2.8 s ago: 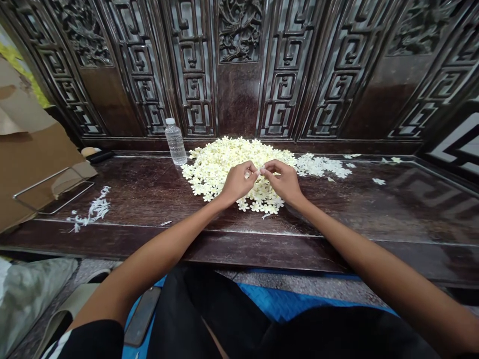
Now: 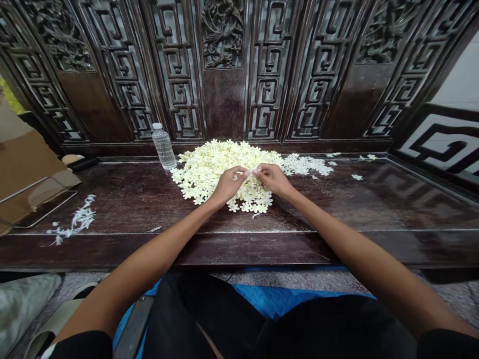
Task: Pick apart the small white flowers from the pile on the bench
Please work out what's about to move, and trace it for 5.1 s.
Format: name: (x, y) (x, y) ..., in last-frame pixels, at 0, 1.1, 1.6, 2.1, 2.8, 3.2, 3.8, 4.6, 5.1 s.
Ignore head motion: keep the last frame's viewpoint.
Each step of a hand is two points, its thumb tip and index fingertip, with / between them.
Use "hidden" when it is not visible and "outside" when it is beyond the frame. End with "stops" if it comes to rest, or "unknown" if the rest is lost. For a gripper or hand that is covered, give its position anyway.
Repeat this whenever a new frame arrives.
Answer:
small white flower: (252, 173) (291, 155) hidden hidden hidden hidden hidden hidden hidden
small white flower: hidden hidden hidden hidden (220, 351) (191, 277) (213, 256) (238, 233) (241, 232)
right hand: (250, 172)/(258, 178) (279, 161)/(283, 154) (271, 170)/(268, 158) (282, 165)/(270, 160) outside (201, 272)/(193, 269) (224, 223)/(214, 227) (239, 230)/(240, 232) (243, 234)/(244, 233)

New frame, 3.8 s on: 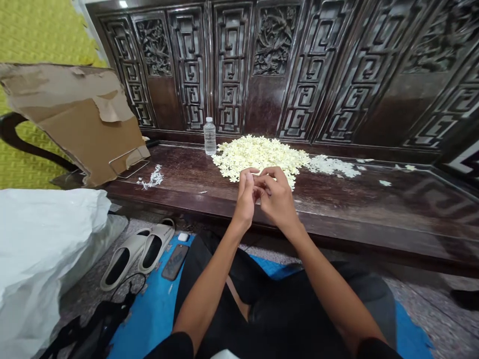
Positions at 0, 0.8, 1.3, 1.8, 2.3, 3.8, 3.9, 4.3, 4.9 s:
small white flower: (249, 207) (267, 198) (269, 197) (270, 197) (268, 198) (271, 189) (275, 182) (283, 140) (279, 157)
left hand: (250, 172)/(258, 175) (267, 193)/(264, 200) (267, 193)/(265, 199) (269, 194)/(265, 200) (265, 194)/(263, 203) (273, 185)/(268, 191) (277, 176)/(272, 180) (289, 137)/(277, 138) (285, 151)/(278, 159)
right hand: (260, 185)/(254, 186) (268, 195)/(268, 198) (273, 194)/(271, 198) (271, 194)/(271, 198) (268, 196)/(269, 198) (272, 188)/(271, 192) (274, 178)/(274, 184) (282, 135)/(282, 143) (277, 154)/(281, 161)

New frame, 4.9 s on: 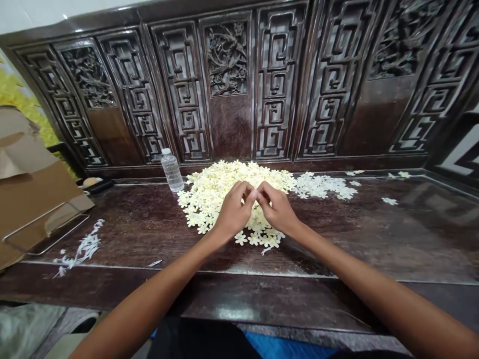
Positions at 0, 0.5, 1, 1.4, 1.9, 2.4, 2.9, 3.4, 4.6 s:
small white flower: (255, 198) (256, 204) (254, 210) (256, 208) (252, 205) (253, 204) (254, 204) (254, 205) (258, 205)
left hand: (261, 190)/(254, 199) (258, 196)/(252, 206) (254, 202)/(251, 213) (257, 202)/(253, 210) (252, 197)/(249, 210) (252, 197)/(249, 210) (254, 198)/(252, 209) (255, 200)/(252, 210) (253, 200)/(248, 209)
right hand: (251, 194)/(259, 201) (254, 200)/(261, 212) (255, 206)/(264, 219) (257, 202)/(265, 217) (253, 204)/(259, 217) (253, 204)/(259, 216) (254, 202)/(265, 216) (254, 202)/(266, 216) (257, 199)/(269, 214)

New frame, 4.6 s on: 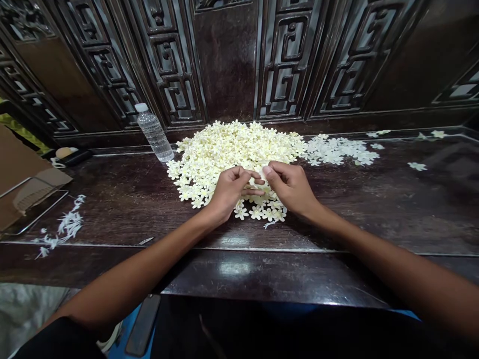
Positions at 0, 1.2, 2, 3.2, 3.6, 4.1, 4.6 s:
small white flower: hidden hidden hidden (245, 180) (246, 179) (258, 172) (257, 174)
left hand: (256, 169)/(250, 180) (261, 166)/(249, 178) (259, 167)/(251, 179) (247, 171)/(254, 166) (249, 180)/(252, 163) (262, 168)/(259, 172) (263, 168)/(254, 177)
right hand: (262, 167)/(276, 186) (264, 164)/(273, 181) (292, 140)/(281, 157) (273, 157)/(276, 153) (255, 183)/(248, 178) (256, 170)/(261, 175) (260, 171)/(260, 176)

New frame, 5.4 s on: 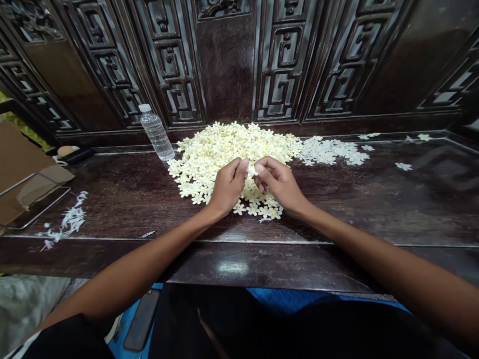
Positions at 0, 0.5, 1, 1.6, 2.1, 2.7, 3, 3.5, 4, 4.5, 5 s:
left hand: (252, 160)/(245, 178) (252, 160)/(246, 177) (252, 160)/(245, 177) (254, 160)/(246, 180) (257, 163)/(248, 180) (255, 163)/(246, 179) (257, 162)/(245, 182) (253, 160)/(242, 180) (257, 162)/(250, 172) (258, 163)/(255, 169) (260, 166)/(252, 173)
right hand: (257, 166)/(256, 174) (253, 171)/(254, 172) (257, 167)/(260, 169) (292, 137)/(299, 130) (254, 172)/(258, 174) (301, 134)/(309, 131) (256, 166)/(256, 167) (249, 176)/(254, 176) (252, 170)/(259, 173) (255, 165)/(260, 170) (253, 170)/(258, 172)

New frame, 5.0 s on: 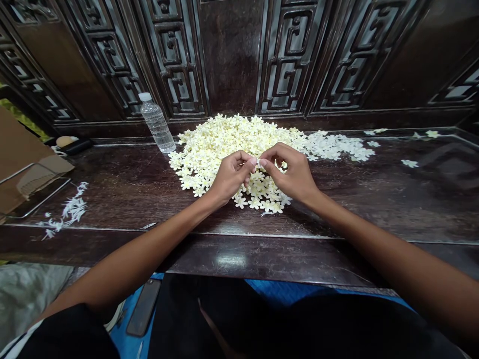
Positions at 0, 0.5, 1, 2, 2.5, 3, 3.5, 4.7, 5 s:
small white flower: (257, 162) (258, 163) (260, 160) (260, 160) (257, 158) (274, 146) (277, 146) (264, 157) (261, 156)
left hand: (264, 158)/(255, 166) (260, 153)/(256, 162) (262, 158)/(259, 161) (263, 158)/(259, 161) (263, 157)/(258, 162) (251, 150)/(247, 158) (257, 157)/(255, 162) (259, 161)/(258, 161) (262, 157)/(254, 151)
right hand: (257, 162)/(262, 164) (258, 163)/(262, 165) (260, 162)/(263, 163) (262, 160)/(263, 163) (256, 161)/(254, 162) (275, 142)/(272, 154) (292, 138)/(293, 141) (270, 152)/(269, 167) (268, 156)/(265, 162)

